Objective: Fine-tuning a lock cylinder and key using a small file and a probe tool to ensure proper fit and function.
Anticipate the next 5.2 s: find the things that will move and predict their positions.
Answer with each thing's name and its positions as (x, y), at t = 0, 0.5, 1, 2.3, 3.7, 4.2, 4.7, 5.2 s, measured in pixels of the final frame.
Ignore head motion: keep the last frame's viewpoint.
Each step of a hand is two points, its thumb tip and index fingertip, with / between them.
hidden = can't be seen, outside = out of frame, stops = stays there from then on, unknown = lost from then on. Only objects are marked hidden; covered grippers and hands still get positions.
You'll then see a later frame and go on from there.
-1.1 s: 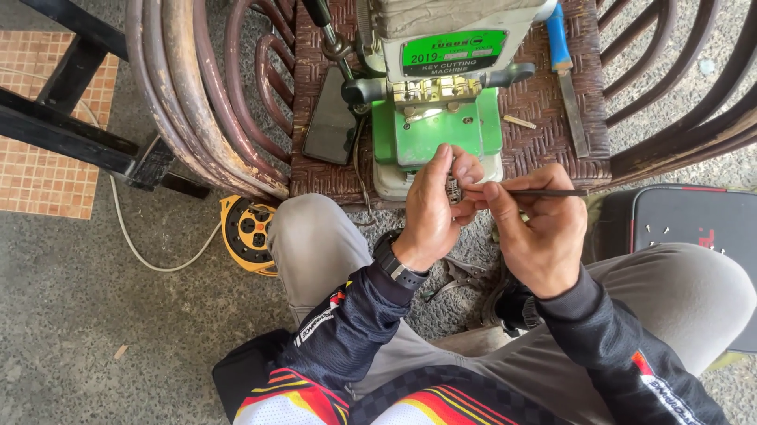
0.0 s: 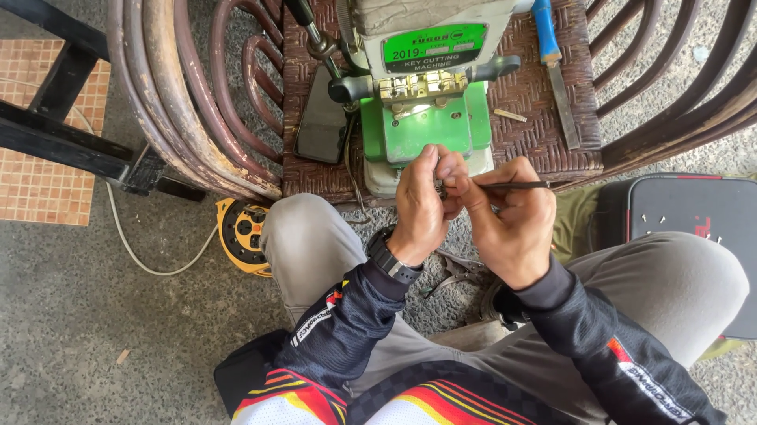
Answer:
small metal lock cylinder: (441, 189) (443, 198) (407, 187) (431, 193) (326, 175) (426, 189) (432, 190) (438, 193)
thin dark probe tool: (499, 185) (508, 202) (548, 204) (504, 198) hidden (525, 192) (503, 197) (481, 211)
left hand: (432, 144)/(446, 174) (444, 146)/(440, 179) (402, 144)/(403, 179) (422, 149)/(427, 185) (354, 143)/(349, 166) (399, 140)/(426, 178) (410, 138)/(434, 171) (416, 148)/(440, 174)
right hand: (466, 178)/(481, 182) (478, 187)/(493, 194) (513, 192)/(503, 202) (472, 194)/(472, 190) (675, 210)/(681, 177) (485, 187)/(502, 189) (469, 180)/(493, 189) (448, 189)/(470, 204)

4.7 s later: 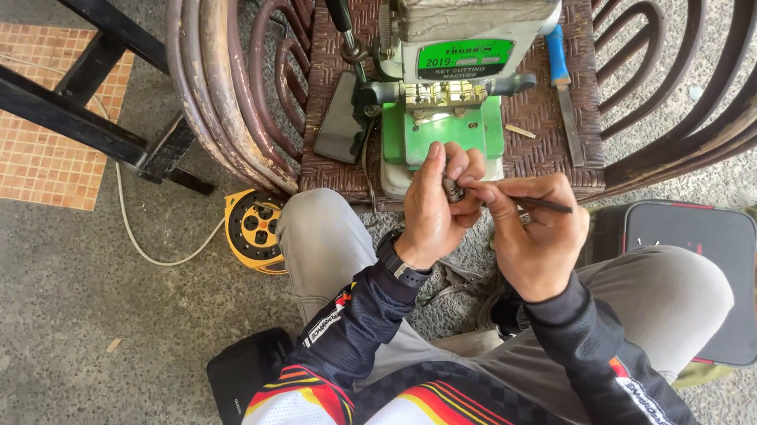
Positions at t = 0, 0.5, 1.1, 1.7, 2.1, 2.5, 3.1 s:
small metal lock cylinder: (453, 190) (457, 195) (453, 195) (440, 194) (430, 194) stops
thin dark probe tool: (520, 199) (499, 212) (495, 204) (492, 230) (563, 226) (491, 203) (492, 199)
left hand: (436, 141)/(456, 173) (440, 151)/(460, 177) (438, 151)/(456, 176) (446, 159)/(459, 184) (412, 153)/(430, 178) (404, 148)/(427, 176) (412, 152)/(430, 181)
right hand: (490, 182)/(511, 192) (468, 190)/(489, 205) (469, 188)/(488, 196) (462, 202)/(468, 220) (542, 195)/(552, 212) (460, 191)/(481, 199) (454, 193)/(477, 195)

